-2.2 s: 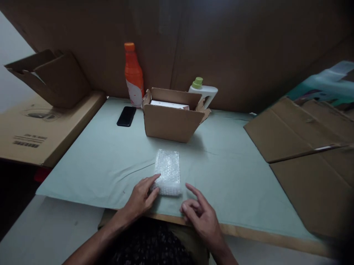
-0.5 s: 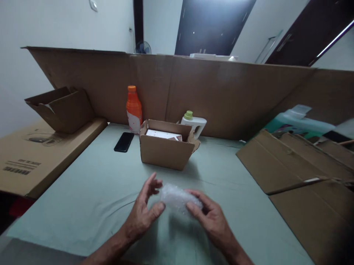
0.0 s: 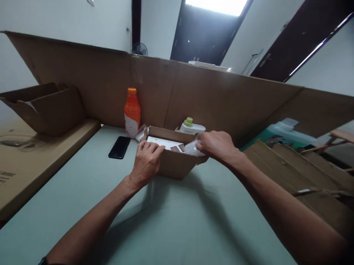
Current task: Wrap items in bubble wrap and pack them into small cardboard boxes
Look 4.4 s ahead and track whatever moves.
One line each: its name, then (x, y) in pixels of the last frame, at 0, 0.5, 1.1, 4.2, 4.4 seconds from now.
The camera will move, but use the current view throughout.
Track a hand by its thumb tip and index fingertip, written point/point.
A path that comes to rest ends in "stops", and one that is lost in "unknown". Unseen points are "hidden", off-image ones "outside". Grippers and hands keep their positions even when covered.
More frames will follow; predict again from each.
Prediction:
bubble wrap strip: (193, 148) (185, 146) (182, 146) hidden hidden
cardboard box with white carton: (173, 157) (170, 156) (169, 156) (66, 127) (67, 116)
left hand: (158, 153)/(165, 148) (158, 152)/(166, 149) (159, 151)/(166, 148) (75, 157)/(27, 145) (76, 135)/(34, 124)
right hand: (198, 144)/(197, 144) (183, 147)/(186, 144) (184, 148)/(185, 146) (124, 173)/(127, 157) (123, 183)/(120, 170)

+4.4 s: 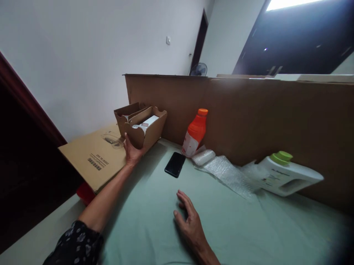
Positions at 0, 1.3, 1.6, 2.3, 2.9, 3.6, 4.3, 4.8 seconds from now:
cardboard box with white carton: (145, 131) (151, 137) stops
cardboard box with red snack bag: hidden hidden hidden hidden outside outside (263, 232) (256, 227)
bubble wrap strip: (253, 177) (253, 177) (253, 177) (253, 177) (253, 177) (253, 177) (253, 180) outside
left hand: (145, 147)/(125, 133) (186, 232)/(187, 217) outside/(184, 245) outside/(195, 249) outside outside/(202, 236) (200, 238)/(196, 210) (205, 235)/(197, 208)

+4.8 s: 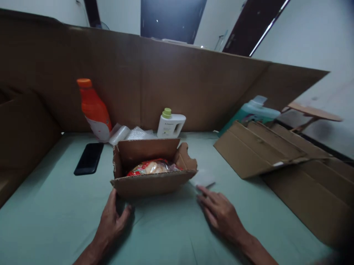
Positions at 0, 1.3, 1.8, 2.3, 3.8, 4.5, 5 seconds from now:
cardboard box with red snack bag: (152, 171) (155, 162) stops
bubble wrap strip: (201, 180) (208, 199) (223, 212) (162, 231) (171, 250) (157, 226) (156, 223)
left hand: (128, 202)/(120, 184) (161, 231)/(164, 215) (205, 183)/(201, 175) (113, 249)/(105, 220) (112, 223)/(120, 218) outside/(139, 233) (142, 258)/(141, 227)
right hand: (208, 200)/(198, 195) (234, 215)/(215, 204) (266, 237)/(253, 233) (222, 224)/(207, 222) (204, 264)/(198, 247) outside/(181, 233) outside

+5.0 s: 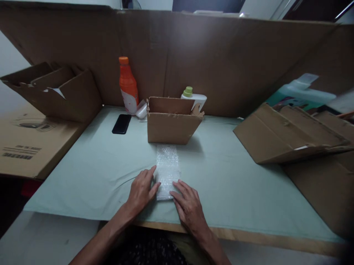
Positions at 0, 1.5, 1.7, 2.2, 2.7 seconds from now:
cardboard box with red snack bag: (172, 121) (172, 121) (172, 121) (175, 121) (175, 145)
bubble wrap strip: (168, 174) (162, 196) (173, 201) (185, 169) (201, 128)
left hand: (156, 185)/(157, 169) (155, 195)/(148, 176) (166, 207)/(167, 177) (154, 120)/(157, 120) (141, 156)/(149, 156)
right hand: (177, 198)/(169, 193) (170, 199)/(167, 192) (176, 206)/(172, 192) unknown

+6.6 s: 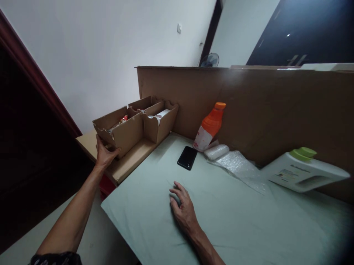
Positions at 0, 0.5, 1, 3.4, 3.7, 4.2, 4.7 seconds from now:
cardboard box with tissue packs: outside outside outside (249, 241) (255, 239) (246, 220) (258, 225)
bubble wrap strip: (242, 168) (242, 168) (242, 168) (246, 172) (279, 187) outside outside
right hand: (173, 198)/(169, 191) (163, 213)/(160, 205) unknown

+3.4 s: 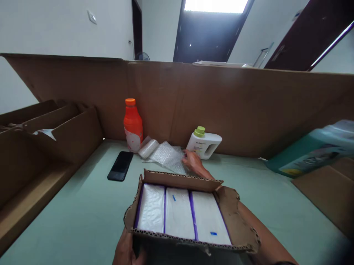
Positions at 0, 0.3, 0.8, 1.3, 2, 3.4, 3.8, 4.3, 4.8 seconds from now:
cardboard box with tissue packs: (183, 215) (184, 212) (167, 206) (170, 210) (181, 187) stops
bubble wrap strip: (169, 157) (185, 162) (255, 202) outside outside (180, 259) (183, 260) (174, 256) (180, 254)
left hand: (139, 240)/(139, 220) (141, 240)/(141, 222) (144, 242)/(138, 228) (144, 243)/(138, 218) (140, 238)/(131, 208) (135, 256)/(130, 219) (156, 211)/(150, 184) (146, 256)/(154, 235) (136, 244)/(134, 231)
right hand: (182, 158)/(180, 151) (207, 164)/(205, 166) (277, 201)/(267, 202) outside/(231, 232) (235, 238)/(233, 218) (225, 263)/(223, 243) (205, 223)/(204, 199) outside/(192, 248) outside/(231, 259)

